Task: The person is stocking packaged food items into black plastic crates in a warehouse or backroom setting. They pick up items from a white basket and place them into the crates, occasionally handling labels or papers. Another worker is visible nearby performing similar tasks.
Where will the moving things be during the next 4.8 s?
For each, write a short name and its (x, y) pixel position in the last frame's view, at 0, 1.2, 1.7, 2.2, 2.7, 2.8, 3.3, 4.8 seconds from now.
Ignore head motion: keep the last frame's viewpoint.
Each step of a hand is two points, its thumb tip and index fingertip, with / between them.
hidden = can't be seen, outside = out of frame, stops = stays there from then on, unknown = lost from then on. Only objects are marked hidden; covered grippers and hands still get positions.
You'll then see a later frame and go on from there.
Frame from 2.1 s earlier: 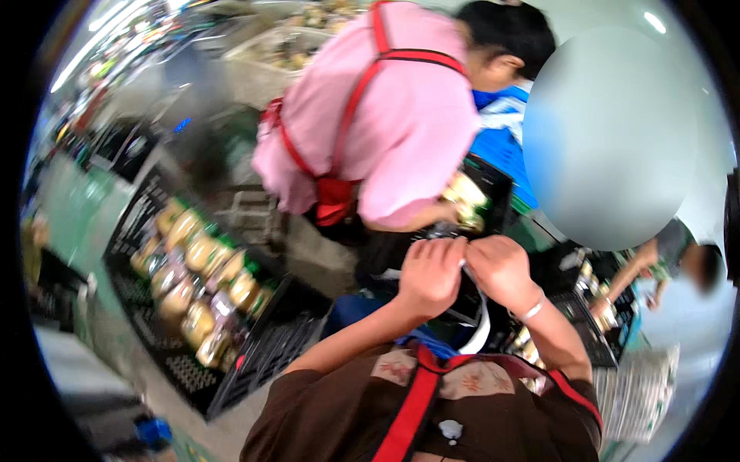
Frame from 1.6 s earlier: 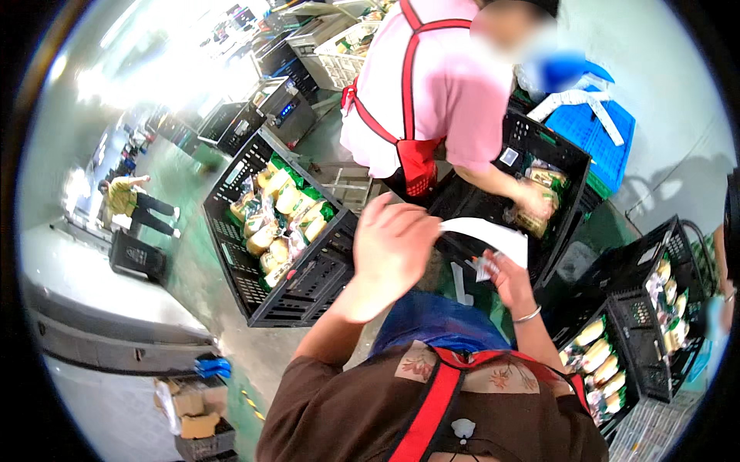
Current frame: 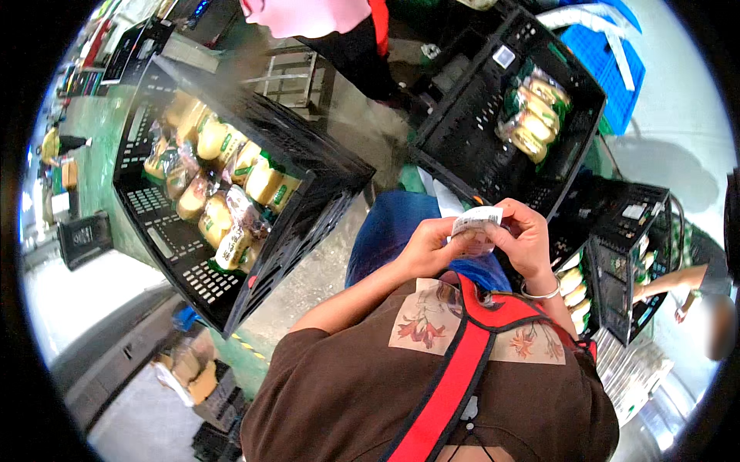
white label strip: (476, 221) (524, 225) (463, 192) (419, 156) (410, 164) (401, 144) (475, 149) (487, 196)
white barcode sticker: hidden hidden hidden hidden (409, 200) (442, 164) (539, 111) (583, 174)
left hand: (473, 236)/(482, 233) (517, 243)/(524, 236) (460, 201)/(466, 197) (422, 157)/(430, 152) (411, 155)/(416, 151) (404, 145)/(412, 144) (466, 140)/(465, 161) (477, 194)/(496, 177)
right hand: (486, 225)/(488, 217) (537, 237)/(540, 228) (559, 157)/(550, 159) (441, 192)/(442, 180) (433, 178)/(436, 181) (477, 154)/(473, 160) (490, 161)/(528, 130) (583, 181)/(587, 181)

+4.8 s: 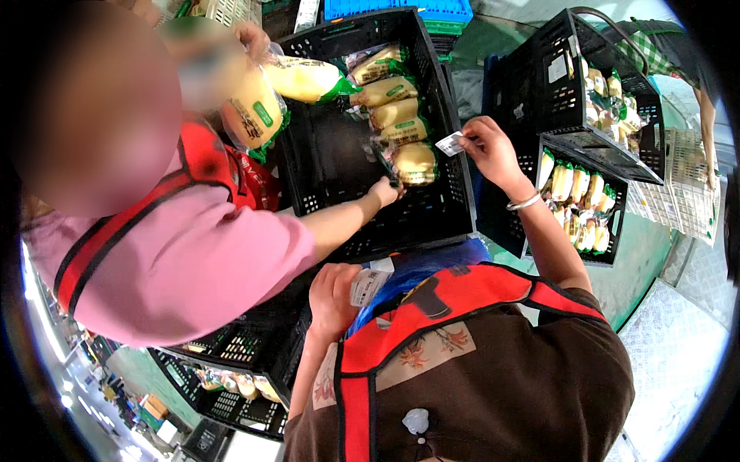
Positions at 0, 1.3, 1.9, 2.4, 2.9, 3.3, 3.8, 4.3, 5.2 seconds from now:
white label strip: (369, 284) (375, 234) (377, 252) (380, 234) (371, 242) (363, 241) (366, 246) (353, 252) (356, 251)
white barcode sticker: (450, 143) hidden (377, 65) stops
white barcode sticker: hidden hidden hidden (387, 134) (387, 111) (387, 100) (387, 89) stops
left hand: (364, 286)/(359, 269) (349, 194)/(349, 180) (382, 255)/(367, 242) (359, 246)/(350, 229) (347, 250)/(353, 235) (343, 251)/(352, 229) (352, 250)/(348, 241) (332, 260)/(335, 250) (346, 256)/(345, 248)
right hand: (462, 139)/(467, 132) (377, 58)/(375, 52) (379, 243)/(372, 236) (400, 131)/(399, 127) (381, 88)/(376, 80) (382, 106)/(382, 93) (370, 229)/(367, 224) (404, 114)/(398, 107) (367, 245)/(362, 239)

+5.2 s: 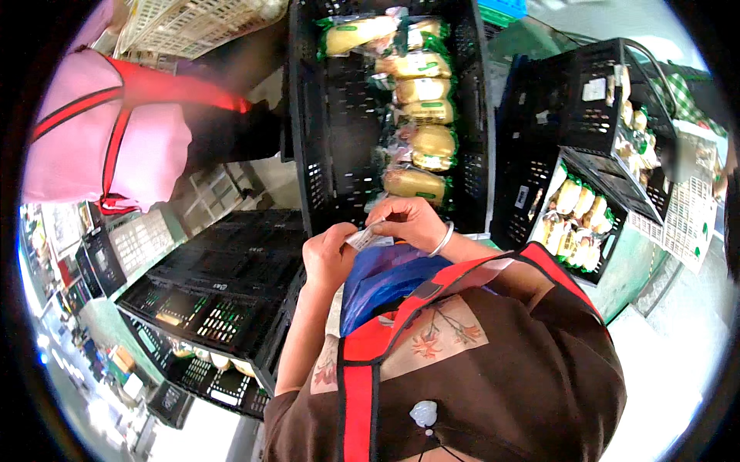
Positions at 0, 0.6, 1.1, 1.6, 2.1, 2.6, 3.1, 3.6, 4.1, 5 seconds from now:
white label strip: (364, 237) (354, 246) (353, 242) (373, 267) (343, 267) (349, 243) (364, 232) (360, 257) (356, 248) (346, 227)
white barcode sticker: hidden hidden hidden (398, 204) (408, 193) (416, 185) stops
white barcode sticker: hidden hidden hidden hidden hidden hidden (416, 114) (366, 25) stops
left hand: (351, 239)/(352, 231) (332, 256)/(334, 247) (334, 252)/(339, 237) (347, 263)/(340, 261) (331, 278)/(332, 272) (333, 249)/(339, 236) (355, 226)/(346, 230) (349, 253)/(345, 255) (350, 211)/(352, 200) (320, 219)/(319, 210)
right hand: (378, 232)/(373, 225) (433, 149)/(430, 133) (406, 160)/(409, 147) (410, 207)/(410, 206) (421, 180)/(422, 169) (385, 217)/(380, 208) (430, 125)/(431, 123) (366, 34)/(373, 32) (371, 34)/(371, 25) (354, 206)/(347, 198)

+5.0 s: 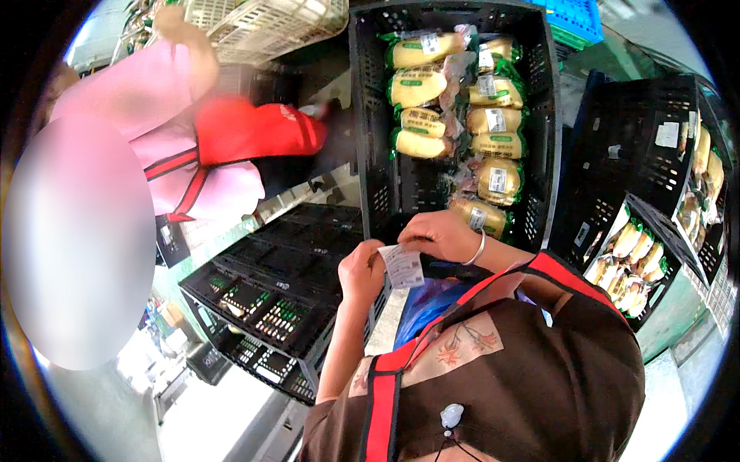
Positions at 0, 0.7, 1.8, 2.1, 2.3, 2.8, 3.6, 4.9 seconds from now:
white label strip: (400, 266) (386, 268) (366, 262) (366, 259) (378, 260) (383, 262) (399, 288) (387, 304)
left hand: (379, 253)/(378, 246) (367, 276)/(365, 273) (341, 261)/(338, 257) (342, 251)/(339, 241) (352, 251)/(356, 236) (356, 259)/(350, 255) (381, 296)/(387, 281) (375, 312)/(378, 301)
right hand: (409, 250)/(405, 241) (420, 88)/(428, 91) (377, 256)/(366, 238) (375, 247)/(370, 235) (380, 239)/(378, 230) (438, 155)/(440, 156) (429, 145)/(425, 131) (456, 167)/(442, 167)

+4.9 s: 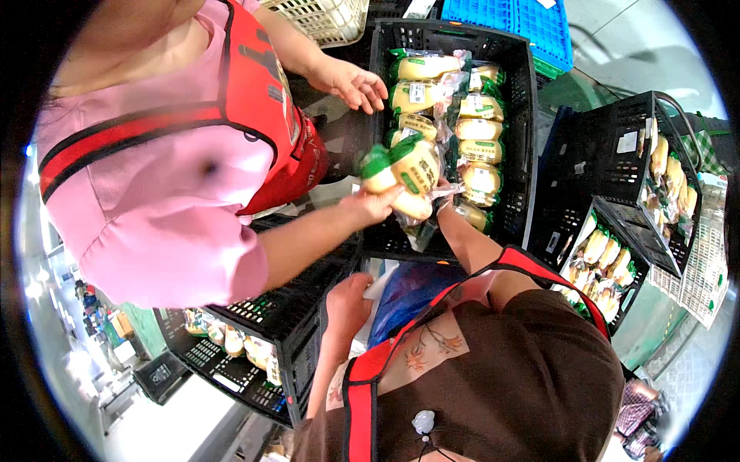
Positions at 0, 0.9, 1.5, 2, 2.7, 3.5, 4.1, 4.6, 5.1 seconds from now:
white label strip: (378, 285) (372, 289) (398, 280) (377, 276) (383, 277) (392, 278) (393, 284) (396, 282) (401, 280)
white barcode sticker: hidden hidden (398, 282) (442, 200) (406, 210) stops
left hand: (364, 294)/(369, 281) (363, 305)/(366, 290) (386, 276)/(387, 267) (369, 282)/(368, 275) (372, 287)/(371, 280) (378, 294)/(379, 287) (379, 298)/(379, 291) (381, 295)/(383, 290) (384, 293)/(388, 281)
right hand: (441, 174)/(429, 172) (430, 169)/(432, 153) (412, 270)/(406, 260) (456, 204)/(456, 203) (427, 174)/(428, 172) (418, 167)/(425, 160) (422, 168)/(428, 157) (411, 182)/(415, 174) (422, 177)/(425, 174)

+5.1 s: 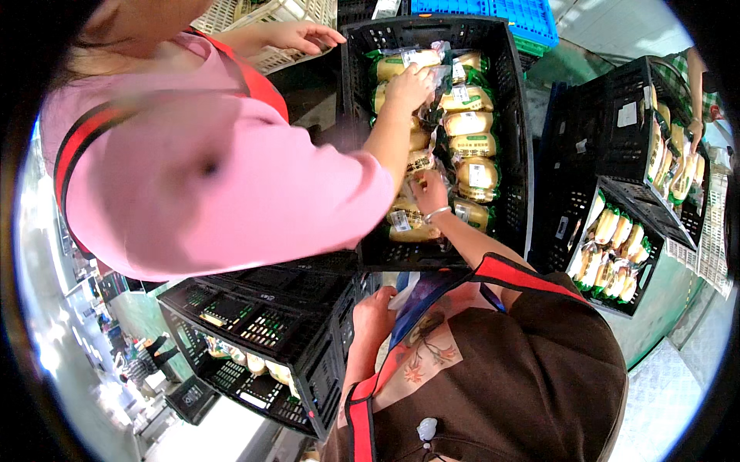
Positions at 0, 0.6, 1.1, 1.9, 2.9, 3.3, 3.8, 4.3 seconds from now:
white label strip: (404, 291) (401, 298) (387, 299) (370, 304) (382, 277) (394, 251) (394, 275) (401, 278)
white barcode sticker: hidden hidden hidden hidden hidden (501, 148) (482, 90) (469, 58)
left hand: (389, 306)/(391, 294) (388, 313)/(389, 302) (378, 308)/(376, 300) (359, 313)/(359, 304) (372, 276)/(372, 265) (382, 255)/(377, 254) (377, 282)/(383, 270) (388, 283)/(392, 271)
right hand: (414, 182)/(417, 178) (413, 171)/(416, 160) (418, 169)/(412, 165) (421, 214)/(412, 197) (393, 272)/(388, 265) (511, 153)/(511, 151) (481, 65)/(480, 60) (472, 61)/(466, 53)

